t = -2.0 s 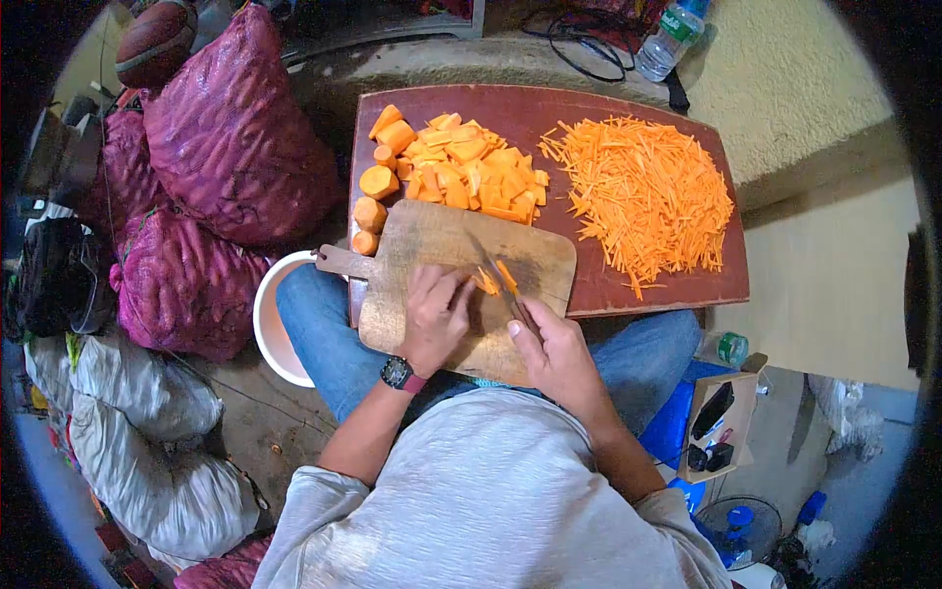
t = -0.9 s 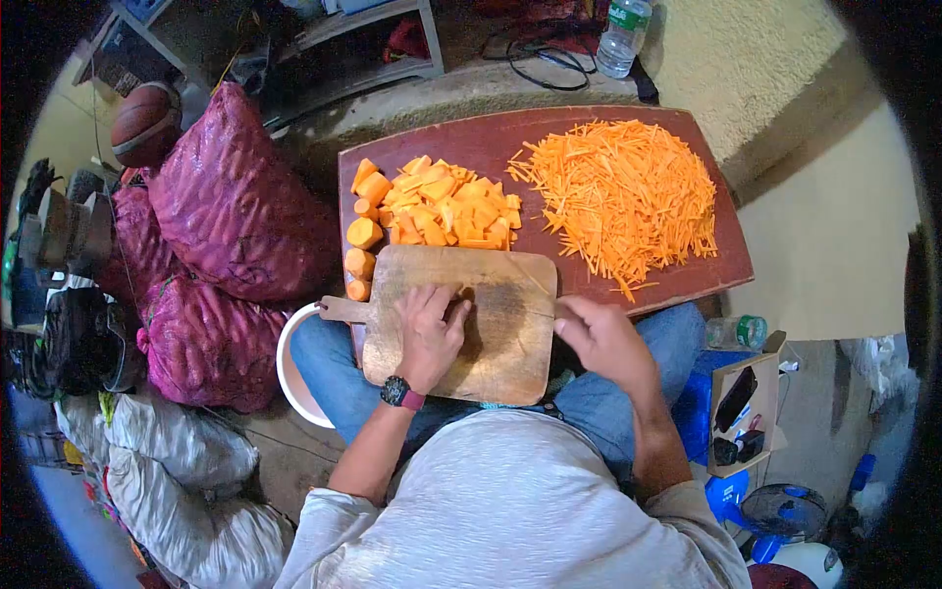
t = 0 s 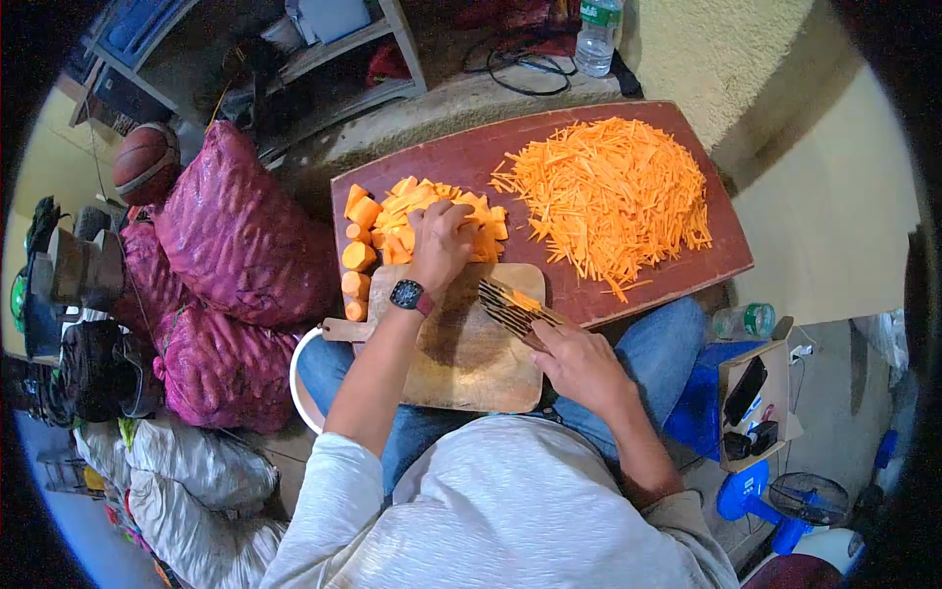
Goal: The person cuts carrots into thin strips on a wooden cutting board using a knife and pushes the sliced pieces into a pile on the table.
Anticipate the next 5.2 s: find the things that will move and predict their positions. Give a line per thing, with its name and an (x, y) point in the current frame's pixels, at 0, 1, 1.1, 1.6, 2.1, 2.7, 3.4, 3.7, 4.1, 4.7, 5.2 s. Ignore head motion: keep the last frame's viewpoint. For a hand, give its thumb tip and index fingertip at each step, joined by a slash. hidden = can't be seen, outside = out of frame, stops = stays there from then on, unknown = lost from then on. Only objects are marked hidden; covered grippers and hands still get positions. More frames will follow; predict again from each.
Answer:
kitchen knife: (524, 317) (483, 342) (484, 346) (478, 343) (460, 334) (454, 331) (460, 343) (456, 340) (466, 345) (464, 347) (454, 343)
small bunch of carrot strips: (523, 300) (483, 333) (488, 336) (476, 329) (465, 328) stops
left hand: (470, 230)/(469, 212) (465, 352)/(463, 331) (464, 357)/(465, 332) (460, 364)/(464, 335) (459, 359)/(464, 333) (456, 364)/(460, 337) (454, 360)/(454, 334) (456, 361)/(454, 335) (454, 361)/(451, 337) stops
right hand: (539, 357)/(542, 331) (508, 381)/(505, 351) (510, 385)/(507, 354) (500, 382)/(500, 355) (484, 371)/(483, 347) (477, 368)/(477, 341) (477, 375)/(473, 348) (474, 374)/(470, 349) (483, 380)/(481, 357) (479, 379)/(482, 356) (468, 371)/(465, 349)

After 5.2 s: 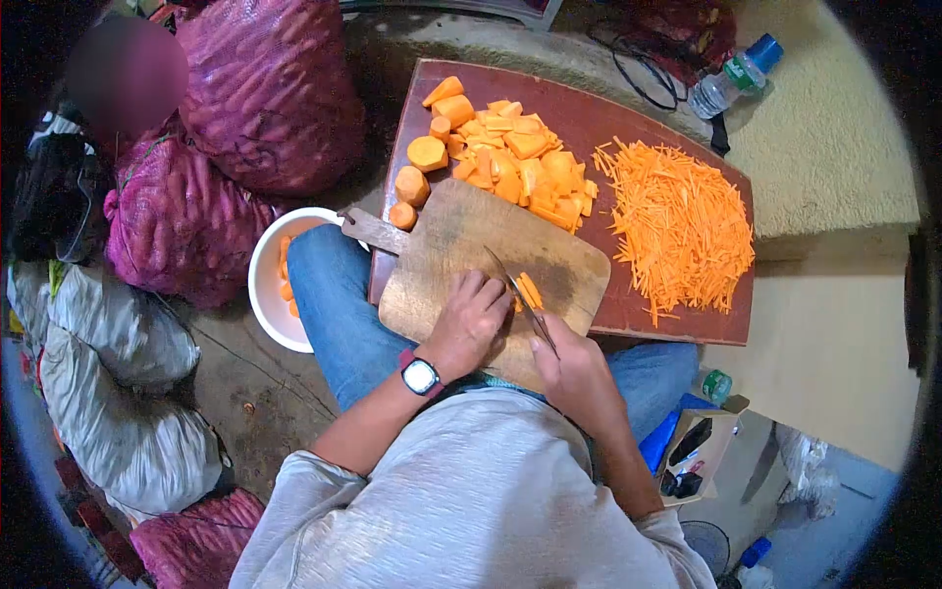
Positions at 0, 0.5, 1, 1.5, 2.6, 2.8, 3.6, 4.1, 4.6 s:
kitchen knife: (527, 306) (528, 308) (528, 311) (641, 269) (672, 304) (659, 299) (623, 325) (592, 315) (598, 323)
small bunch of carrot strips: (528, 290) (528, 290) (530, 291) (637, 248) hidden hidden hidden hidden hidden
handful of flat carrot slices: hidden hidden hidden hidden hidden hidden hidden (559, 173) (531, 278)
left hand: (500, 321)/(508, 297) (501, 323)/(507, 297) (499, 302)/(501, 291) (521, 302)/(517, 296) (652, 263)/(670, 231) (643, 235)/(664, 206) (565, 193)/(573, 153) (558, 186)/(566, 167) (543, 280)/(547, 256)
right hand: (534, 342)/(535, 316) (540, 344)/(540, 326) (549, 351)/(551, 327) (643, 308)/(651, 289) (651, 329)/(659, 300) (640, 329)/(650, 305) (622, 355)/(631, 325) (592, 359)/(598, 331) (600, 362)/(603, 337)

